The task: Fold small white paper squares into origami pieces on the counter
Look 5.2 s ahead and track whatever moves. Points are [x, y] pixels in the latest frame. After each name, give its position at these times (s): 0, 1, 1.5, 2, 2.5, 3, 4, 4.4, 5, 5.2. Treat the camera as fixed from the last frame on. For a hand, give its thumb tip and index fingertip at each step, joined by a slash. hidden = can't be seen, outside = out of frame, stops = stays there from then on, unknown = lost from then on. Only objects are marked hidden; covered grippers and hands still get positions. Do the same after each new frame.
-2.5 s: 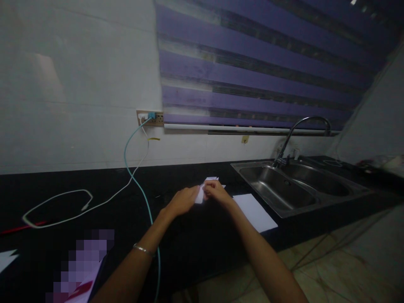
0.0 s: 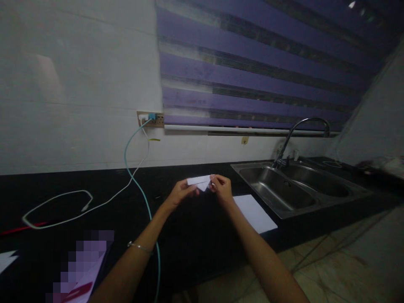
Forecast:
small folded white paper: [200, 183] [192, 179] [197, 181] [198, 184] stops
right hand: [211, 176]/[211, 185] [200, 188]/[199, 194] [205, 183]/[206, 174] [206, 181]/[206, 176] [206, 183]/[204, 180] [205, 185]/[203, 186] [204, 184]/[201, 186] [202, 186]/[200, 185] [205, 184]/[205, 179] [205, 183]/[205, 178]

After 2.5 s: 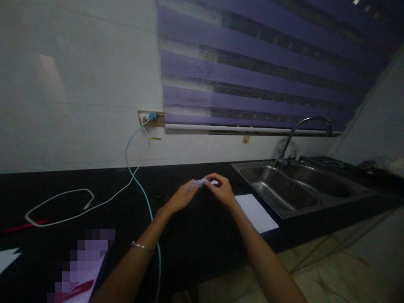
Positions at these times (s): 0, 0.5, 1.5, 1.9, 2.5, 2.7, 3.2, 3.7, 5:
left hand: [199, 186]/[203, 186] [199, 188]/[201, 190] [198, 187]/[202, 189] [199, 187]/[202, 189] [199, 186]/[202, 187] [199, 187]/[201, 188] [196, 181]/[198, 190] [198, 184]/[201, 189] [202, 193]/[203, 197]
right hand: [206, 182]/[205, 179] [206, 184]/[203, 185] [204, 183]/[202, 185] [203, 186]/[201, 184] [205, 183]/[206, 179] [206, 183]/[206, 177] [204, 184]/[202, 178] [205, 184]/[203, 178] [204, 189]/[201, 191]

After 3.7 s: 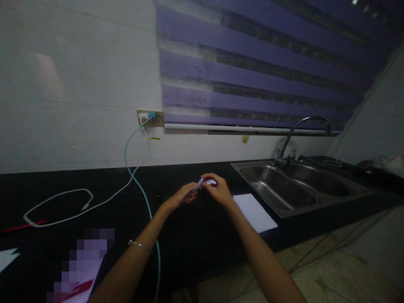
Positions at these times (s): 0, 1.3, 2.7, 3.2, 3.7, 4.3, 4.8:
left hand: [197, 184]/[200, 189] [202, 193]/[202, 197] [200, 186]/[200, 195] [199, 185]/[200, 193] [200, 185]/[201, 194] [199, 184]/[201, 187] [202, 191]/[204, 186]
right hand: [204, 184]/[202, 178] [204, 189]/[200, 191] [202, 186]/[201, 185] [203, 183]/[202, 188] [201, 186]/[203, 183] [205, 186]/[207, 179] [205, 184]/[206, 179]

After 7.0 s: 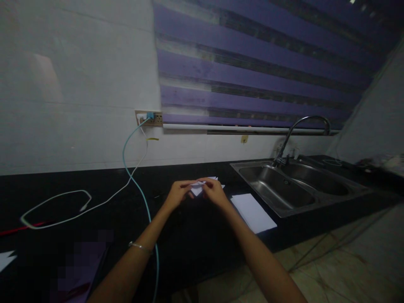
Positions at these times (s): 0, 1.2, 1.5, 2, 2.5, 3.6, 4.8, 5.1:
left hand: [193, 186]/[197, 183] [198, 183]/[198, 186] [198, 185]/[199, 187] [200, 191]/[197, 194] [199, 192]/[196, 198] [197, 187]/[198, 196] [199, 188]/[198, 198] [194, 182]/[195, 191]
right hand: [203, 186]/[197, 181] [200, 185]/[199, 175] [199, 187]/[199, 187] [199, 186]/[201, 190] [200, 186]/[204, 193] [200, 185]/[200, 191] [200, 188]/[203, 191] [201, 187]/[203, 193]

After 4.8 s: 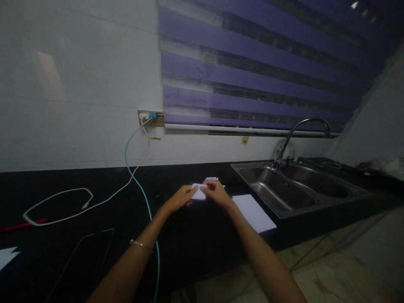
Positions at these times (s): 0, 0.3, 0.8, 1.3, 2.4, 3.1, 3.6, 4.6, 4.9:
small folded white paper: [199, 192] [196, 184] stops
left hand: [199, 188]/[198, 198] [195, 182]/[196, 191] [194, 183]/[193, 186] [196, 183]/[190, 180] [199, 185]/[201, 188] [199, 185]/[197, 184] stops
right hand: [201, 188]/[203, 191] [201, 187]/[204, 193] [203, 187]/[205, 192] [203, 186]/[202, 188] [201, 187]/[201, 192] [200, 187]/[200, 188] [202, 186]/[199, 182] stops

